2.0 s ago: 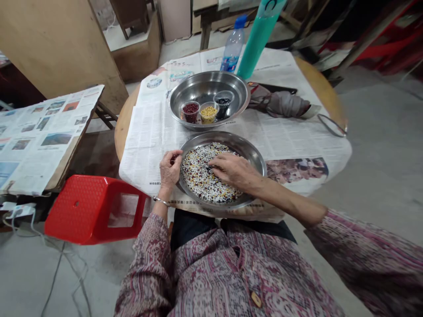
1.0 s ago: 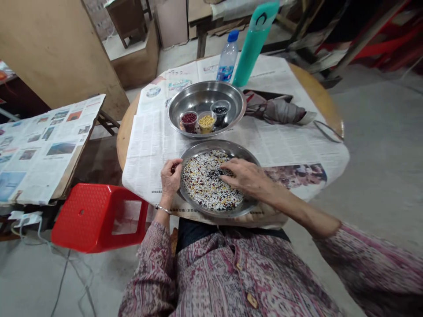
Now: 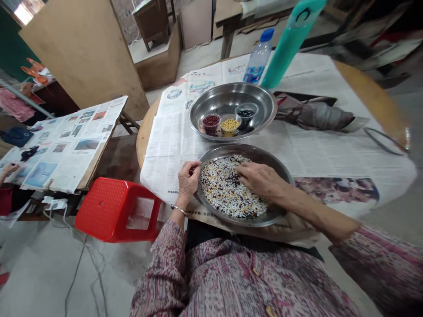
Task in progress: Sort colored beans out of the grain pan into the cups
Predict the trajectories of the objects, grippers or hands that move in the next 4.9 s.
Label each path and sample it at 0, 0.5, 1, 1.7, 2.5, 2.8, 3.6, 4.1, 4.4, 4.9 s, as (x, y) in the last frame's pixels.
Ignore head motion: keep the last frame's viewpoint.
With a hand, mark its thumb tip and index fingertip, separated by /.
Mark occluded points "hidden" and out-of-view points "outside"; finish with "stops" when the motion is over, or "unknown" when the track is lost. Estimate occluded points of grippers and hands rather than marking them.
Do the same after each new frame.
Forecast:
yellow bean: hidden hidden hidden hidden hidden hidden hidden hidden (234, 146) (225, 121)
right hand: (242, 176)/(239, 180) (248, 192)/(242, 195) (230, 178)/(223, 177) (233, 171)/(230, 169) (249, 166)/(240, 165) (222, 181)/(216, 180) (250, 181)/(248, 174) (232, 181)/(230, 185) (236, 148)/(231, 149) (229, 126)/(226, 128)

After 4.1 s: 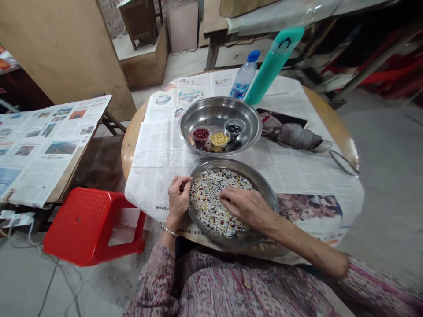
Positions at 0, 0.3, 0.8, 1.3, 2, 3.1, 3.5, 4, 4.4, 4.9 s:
yellow bean: hidden (225, 164) (215, 135) (217, 139) hidden hidden hidden hidden hidden hidden
right hand: (223, 198)/(220, 202) (227, 166)/(222, 166) (218, 140)/(215, 142) (218, 137)/(218, 138) (232, 183)/(227, 184) (224, 206)/(221, 210) (216, 205)/(212, 207) (198, 189)/(196, 185) (226, 205)/(224, 208) (212, 196)/(210, 195)

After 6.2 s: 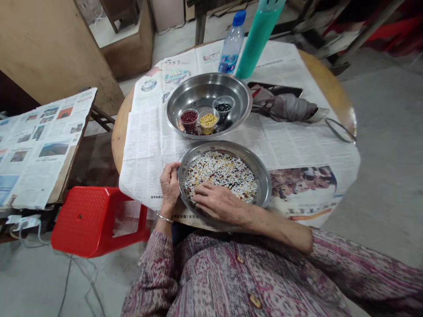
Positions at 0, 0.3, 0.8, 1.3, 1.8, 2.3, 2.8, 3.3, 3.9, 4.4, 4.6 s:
black bean: hidden hidden hidden hidden hidden hidden hidden hidden hidden (221, 152) (224, 107)
right hand: (199, 202)/(196, 204) (219, 171)/(213, 172) (223, 202)/(220, 205) (229, 180)/(222, 181) (218, 183)/(216, 187) (233, 195)/(230, 200) (211, 184)/(206, 186) (196, 186)/(195, 189) (206, 199)/(201, 199) (224, 152)/(220, 154) (224, 109)/(222, 111)

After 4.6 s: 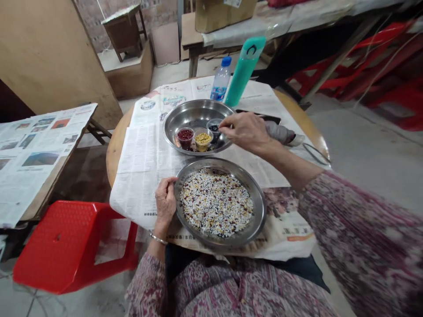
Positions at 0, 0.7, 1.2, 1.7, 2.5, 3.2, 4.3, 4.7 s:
right hand: (219, 130)/(216, 131) (215, 130)/(214, 131) (212, 140)/(211, 143) (212, 185)/(209, 188) (217, 193)/(212, 188) (225, 225)/(222, 231) (204, 204)/(199, 207) (200, 193)/(198, 191)

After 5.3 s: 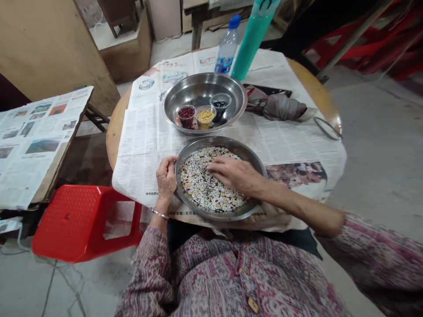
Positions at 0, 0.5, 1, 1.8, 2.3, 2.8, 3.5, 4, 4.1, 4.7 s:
left hand: (171, 162)/(178, 161) (172, 162)/(178, 161) (172, 162)/(178, 160) (171, 161)/(178, 161) (172, 162)/(178, 161) (171, 161)/(178, 161) (172, 162)/(178, 161) (173, 164)/(179, 160) (195, 175)/(198, 166) (221, 175)/(229, 172)
right hand: (214, 173)/(207, 175) (217, 181)/(215, 186) (228, 175)/(221, 175) (197, 170)/(194, 170) (224, 181)/(217, 184) (226, 181)/(213, 185) (220, 189)/(216, 194) (241, 177)/(236, 179) (242, 178)/(236, 181) (249, 177)/(239, 173)

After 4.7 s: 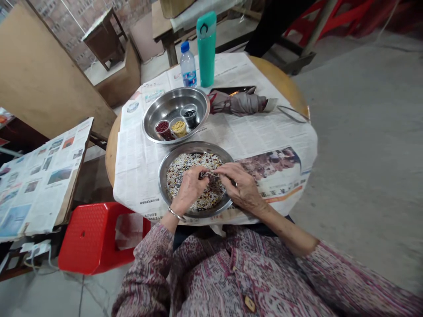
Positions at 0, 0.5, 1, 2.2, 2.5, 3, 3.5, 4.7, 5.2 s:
left hand: (204, 177)/(210, 173) (202, 190)/(211, 178) (200, 172)/(210, 171) (197, 185)/(195, 176) (208, 194)/(213, 189) (193, 165)/(187, 156) (224, 196)/(227, 193) (209, 199)/(214, 197) (192, 181)/(195, 177)

